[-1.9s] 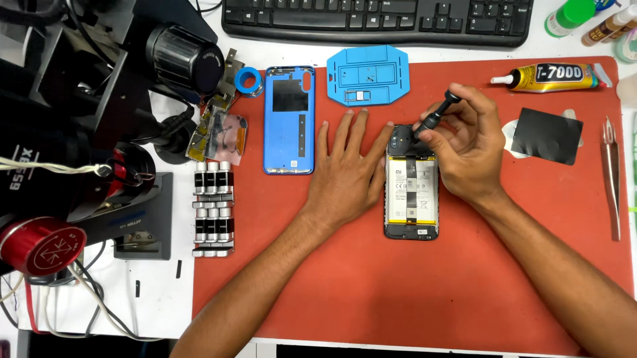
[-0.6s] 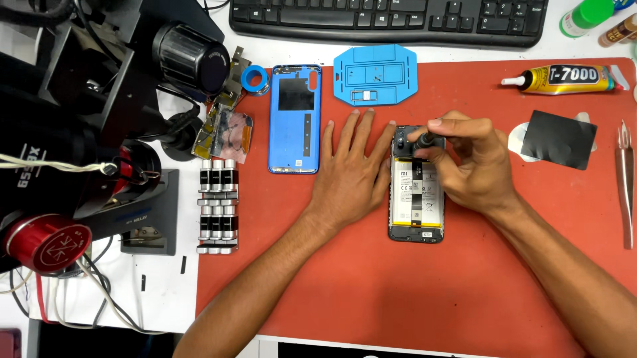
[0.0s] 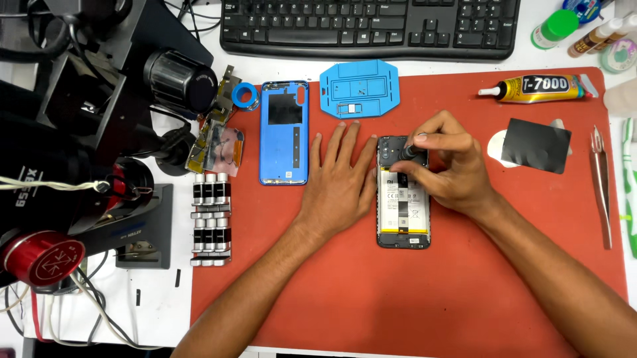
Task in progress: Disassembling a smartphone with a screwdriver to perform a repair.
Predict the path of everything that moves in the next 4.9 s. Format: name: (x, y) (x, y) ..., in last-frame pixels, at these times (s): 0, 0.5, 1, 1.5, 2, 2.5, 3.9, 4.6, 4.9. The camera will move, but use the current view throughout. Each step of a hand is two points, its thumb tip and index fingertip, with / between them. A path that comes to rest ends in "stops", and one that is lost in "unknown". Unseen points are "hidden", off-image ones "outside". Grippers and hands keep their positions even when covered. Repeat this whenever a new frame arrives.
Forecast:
right hand: (397, 164)/(419, 137) (405, 153)/(403, 140) (395, 165)/(406, 143) (404, 158)/(414, 133) (401, 161)/(412, 141) (401, 164)/(414, 134) (405, 156)/(415, 135) (406, 163)/(424, 133) (405, 157)/(407, 140)

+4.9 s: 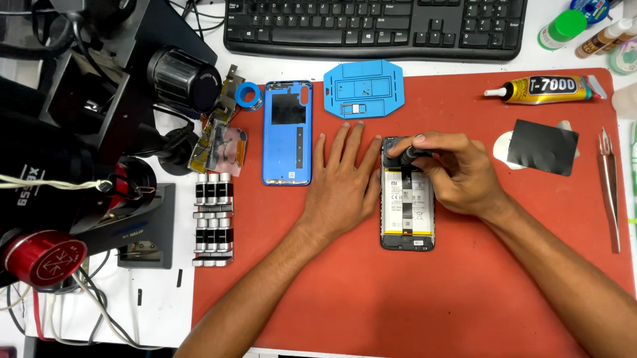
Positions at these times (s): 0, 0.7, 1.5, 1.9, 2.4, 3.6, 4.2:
black precision screwdriver: (410, 154) (410, 153) (413, 152) (420, 145) (417, 148) (414, 149) (412, 153)
left hand: (375, 172)/(378, 141) (376, 171)/(379, 140) (376, 171)/(379, 140) (376, 172)/(379, 140) (374, 173)/(392, 135) (374, 172)/(387, 138) (374, 173)/(388, 139)
right hand: (410, 159)/(413, 141) (404, 162)/(410, 139) (409, 161)/(416, 136) (421, 154)/(438, 117) (411, 162)/(426, 128) (412, 158)/(420, 126) (405, 163)/(414, 138)

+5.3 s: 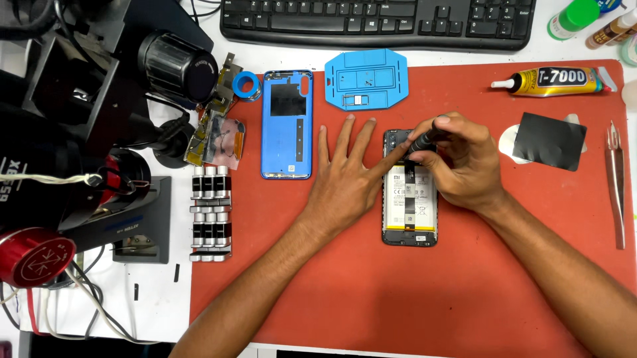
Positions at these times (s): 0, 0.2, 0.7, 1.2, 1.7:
black precision screwdriver: (425, 140) (428, 137) (445, 112) (431, 58) (412, 34)
left hand: (379, 173)/(405, 147) (377, 170)/(405, 145) (383, 163)/(385, 126) (378, 162)/(371, 127) (378, 161)/(371, 127)
right hand: (415, 153)/(441, 118) (420, 149)/(449, 109) (432, 126)/(474, 81) (416, 65)/(462, 18) (398, 34)/outside

